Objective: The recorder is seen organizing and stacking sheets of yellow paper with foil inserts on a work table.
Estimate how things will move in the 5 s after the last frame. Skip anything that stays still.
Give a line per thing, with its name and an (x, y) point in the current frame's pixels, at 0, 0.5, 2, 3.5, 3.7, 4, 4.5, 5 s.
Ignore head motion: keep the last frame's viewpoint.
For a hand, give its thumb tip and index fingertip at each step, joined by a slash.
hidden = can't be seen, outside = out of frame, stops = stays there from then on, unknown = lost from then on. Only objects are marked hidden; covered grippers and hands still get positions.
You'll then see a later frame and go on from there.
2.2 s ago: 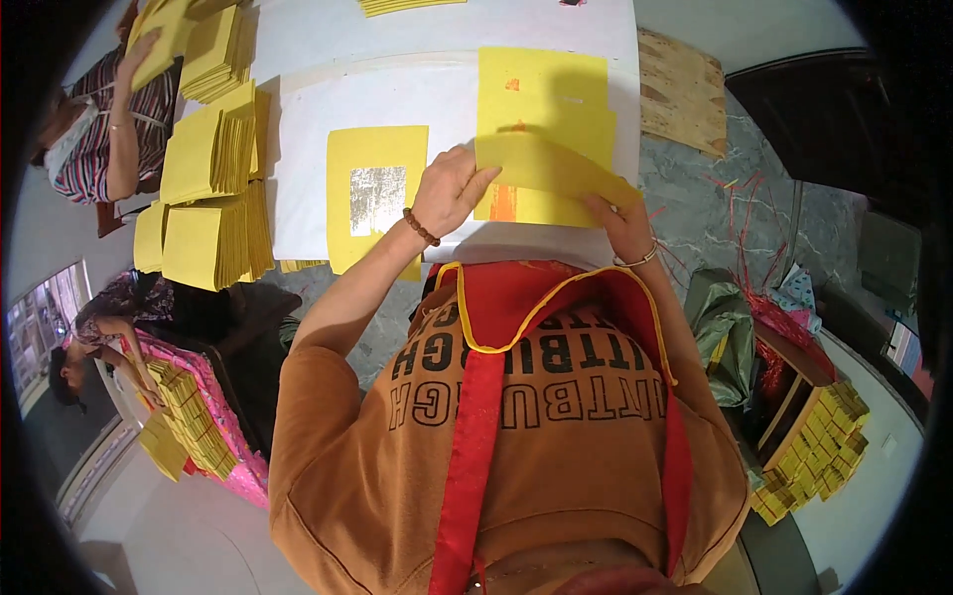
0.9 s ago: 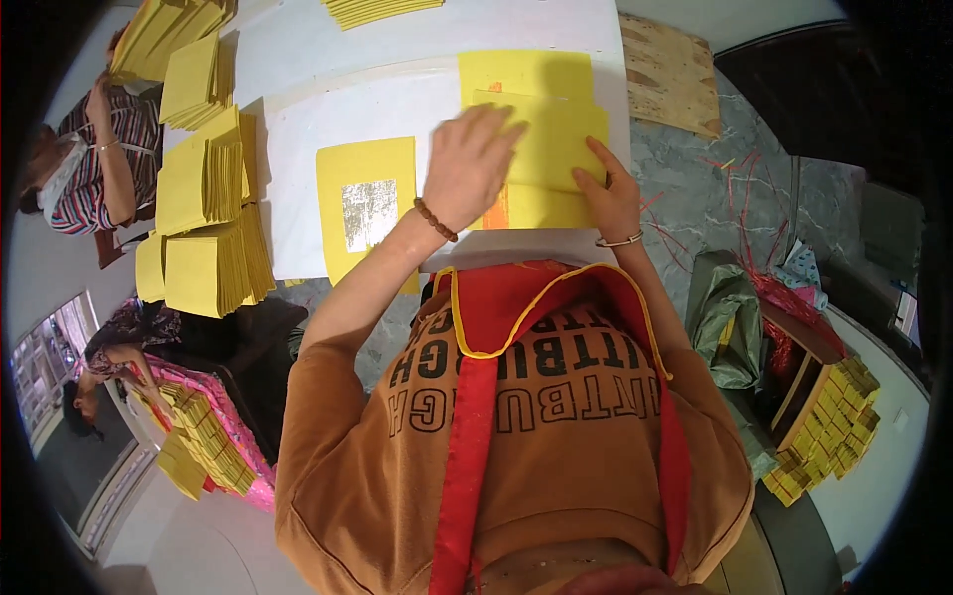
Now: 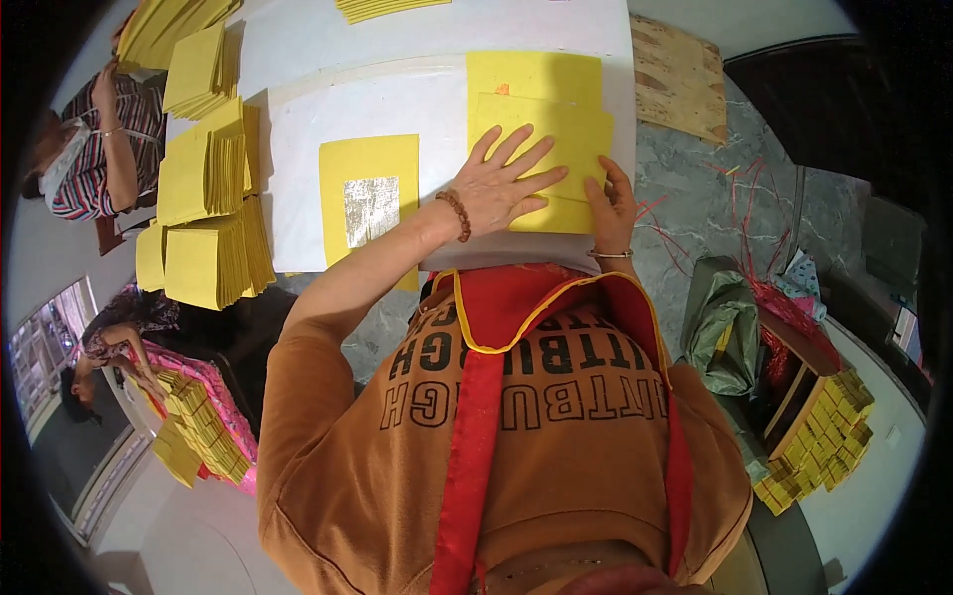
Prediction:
yellow foil paper bundle: (542, 146) (542, 151) (399, 75) stops
left hand: (543, 204)/(562, 169) (531, 187)/(564, 156) (461, 125)/(459, 94) (485, 200)/(487, 200) (483, 195)/(485, 196) (483, 190)/(486, 192) (484, 189)/(486, 194) (461, 166)/(502, 155)
right hand: (587, 181)/(597, 159) (605, 176)/(612, 153) (579, 187)/(585, 162) (603, 158)/(591, 152) (607, 158)/(592, 153) (612, 159)/(592, 157) (599, 173)/(592, 162) (591, 183)/(593, 169)

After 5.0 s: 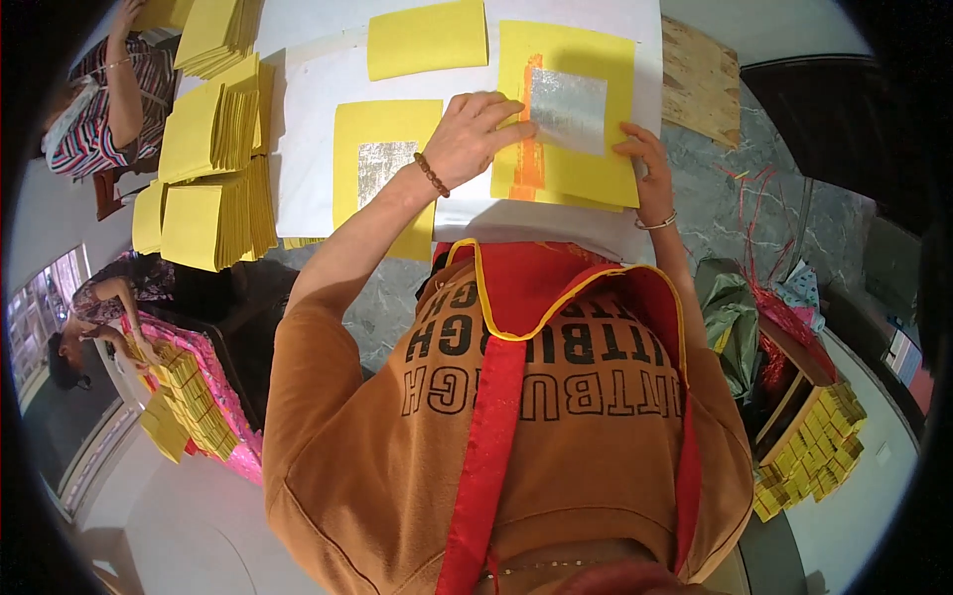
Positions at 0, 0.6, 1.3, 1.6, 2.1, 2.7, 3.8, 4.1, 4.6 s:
yellow foil paper bundle: (567, 116) (564, 124) (562, 123) (559, 124) (560, 126) (550, 106) (432, 35) stops
left hand: (487, 133)/(530, 125) (504, 133)/(506, 120) (502, 117)/(496, 82) (551, 200)/(564, 146) (545, 187)/(565, 145) (526, 127)/(556, 89) (430, 79)/(444, 36) (466, 106)/(487, 68) (520, 176)/(519, 164)
right hand: (615, 164)/(619, 149) (610, 162)/(619, 131) (604, 153)/(617, 126) (600, 154)/(613, 128) (607, 161)/(626, 139) (636, 163)/(630, 142) (629, 164)/(632, 145) (609, 161)/(606, 155) (629, 152)/(609, 151)

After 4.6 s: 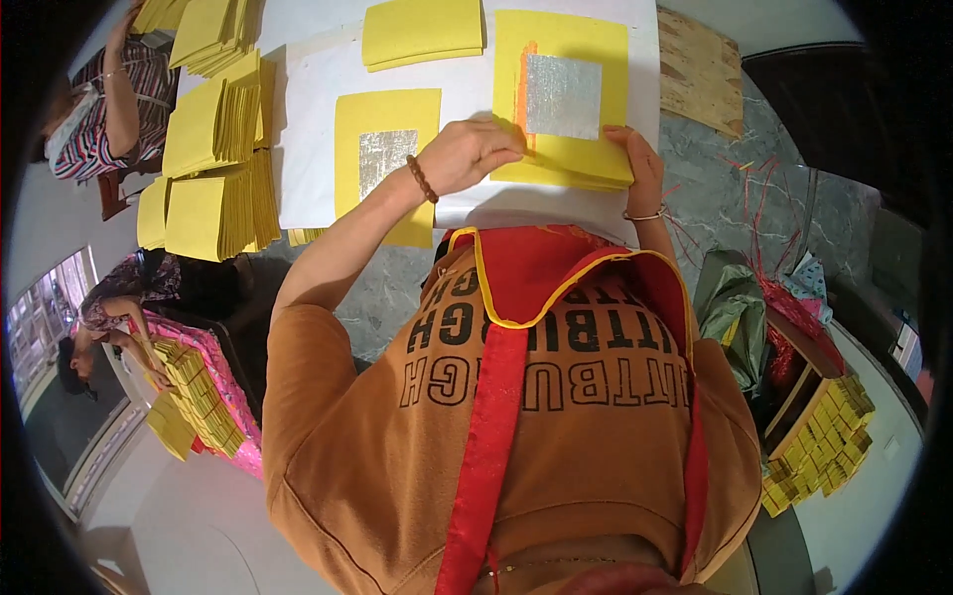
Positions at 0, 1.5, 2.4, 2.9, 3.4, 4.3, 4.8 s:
left hand: (518, 161)/(518, 150) (513, 138)/(514, 144) (484, 136)/(524, 119) (504, 120)/(497, 127) (502, 113)/(491, 90) (546, 182)/(565, 139) (546, 136)/(569, 107)
right hand: (628, 137)/(609, 137) (642, 151)/(611, 134) (619, 156)/(619, 138) (608, 145)/(618, 121) (608, 135)/(627, 109) (606, 147)/(628, 125) (622, 151)/(644, 129)

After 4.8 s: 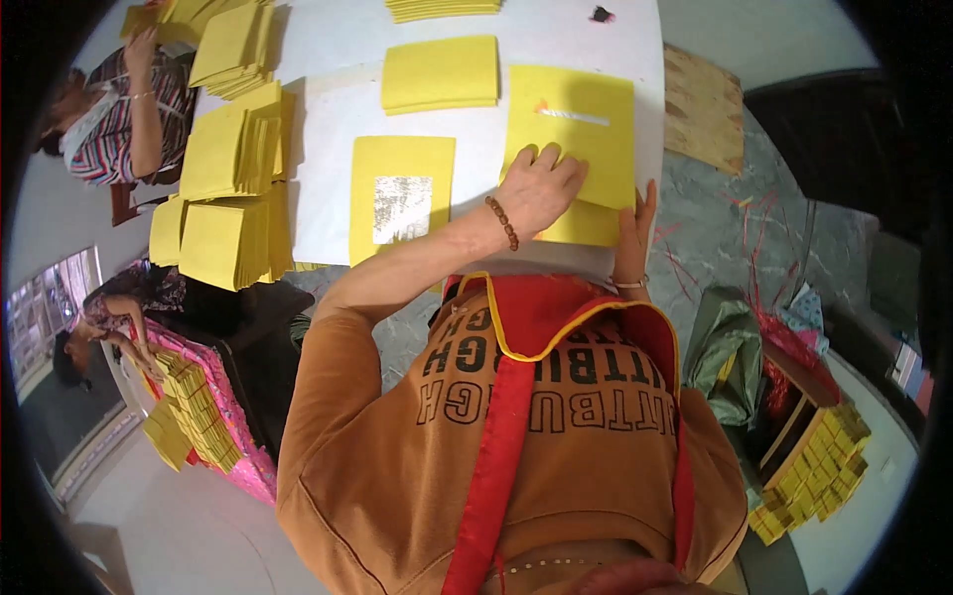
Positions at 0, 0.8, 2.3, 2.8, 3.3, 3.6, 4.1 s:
yellow foil paper bundle: (569, 161) (445, 67) stops
left hand: (554, 190)/(577, 163) (435, 105)/(456, 68) (522, 241)/(551, 189) (530, 219)/(529, 205) (522, 203)/(521, 199) stops
right hand: (625, 203)/(647, 180) (617, 202)/(628, 179) (631, 201)/(631, 168) (622, 203)/(606, 193) (643, 200)/(608, 188) (644, 200)/(609, 186) (605, 212)/(610, 188)

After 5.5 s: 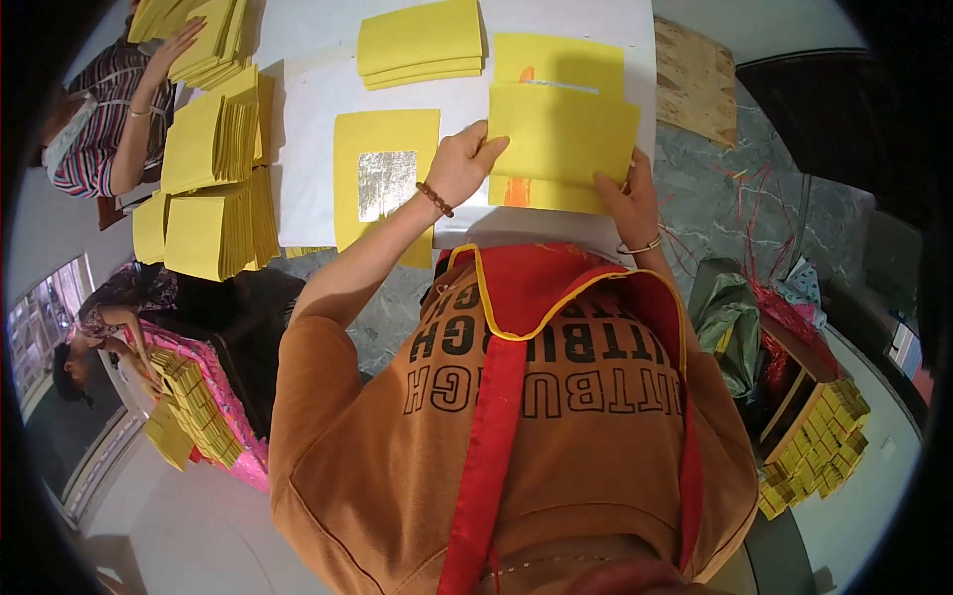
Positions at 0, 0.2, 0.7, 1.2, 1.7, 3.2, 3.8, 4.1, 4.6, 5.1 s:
yellow foil paper bundle: (561, 134) (558, 135) (558, 136) (557, 137) (553, 138) (418, 29) stops
left hand: (505, 142)/(489, 152) (503, 138)/(486, 153) (519, 141)/(515, 106) (546, 216)/(561, 164) (544, 179)/(565, 149) (494, 166)/(517, 127) (516, 175)/(512, 170) (510, 166)/(513, 165) (509, 166)/(512, 168) (514, 181)/(514, 170)
right hand: (597, 179)/(602, 155) (603, 165)/(620, 133) (596, 164)/(605, 140) (570, 168)/(614, 139) (614, 170)/(618, 150) (606, 176)/(607, 158) (637, 170)/(607, 157) (641, 171)/(609, 156) (643, 172)/(608, 155) (596, 182)/(608, 160)

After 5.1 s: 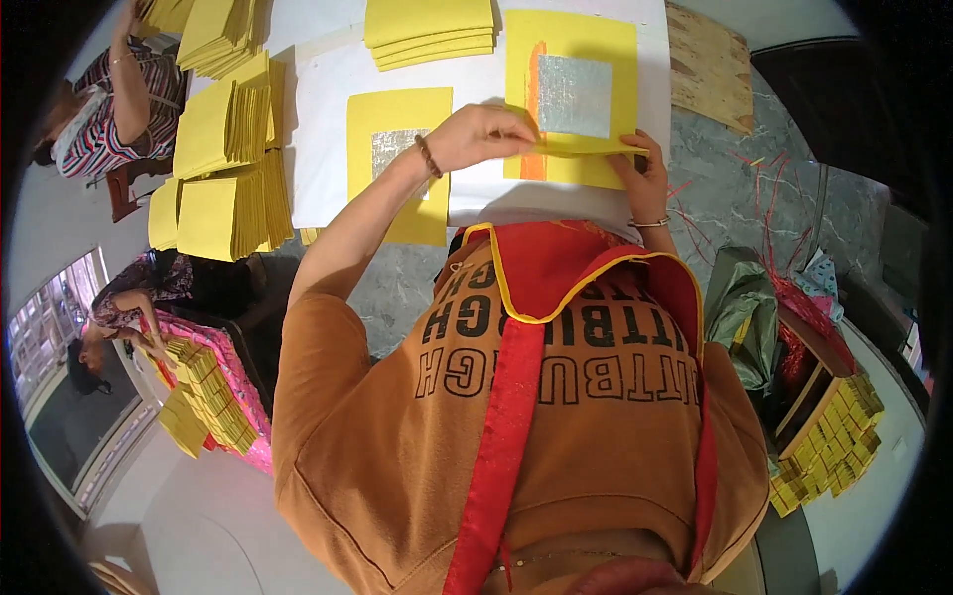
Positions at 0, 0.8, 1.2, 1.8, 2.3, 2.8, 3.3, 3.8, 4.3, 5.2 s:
yellow foil paper bundle: (572, 92) (578, 114) (569, 99) (568, 91) (566, 92) (567, 94) (565, 94) (422, 5) (432, 9) (429, 14)
left hand: (528, 156)/(527, 146) (514, 121)/(502, 129) (510, 95)/(499, 111) (505, 89)/(500, 99) (576, 162)/(584, 114) (544, 138)/(588, 124) (564, 127)/(583, 99) (423, 28)/outside (434, 61)/(446, 13) (522, 181)/(536, 145)
right hand: (611, 160)/(623, 137) (612, 152)/(619, 137) (619, 117)/(643, 85) (614, 105)/(624, 96) (607, 109)/(620, 102) (617, 137)/(624, 118) (636, 139)/(636, 119) (630, 146)/(634, 125) (628, 147)/(642, 123) (618, 148)/(618, 131)

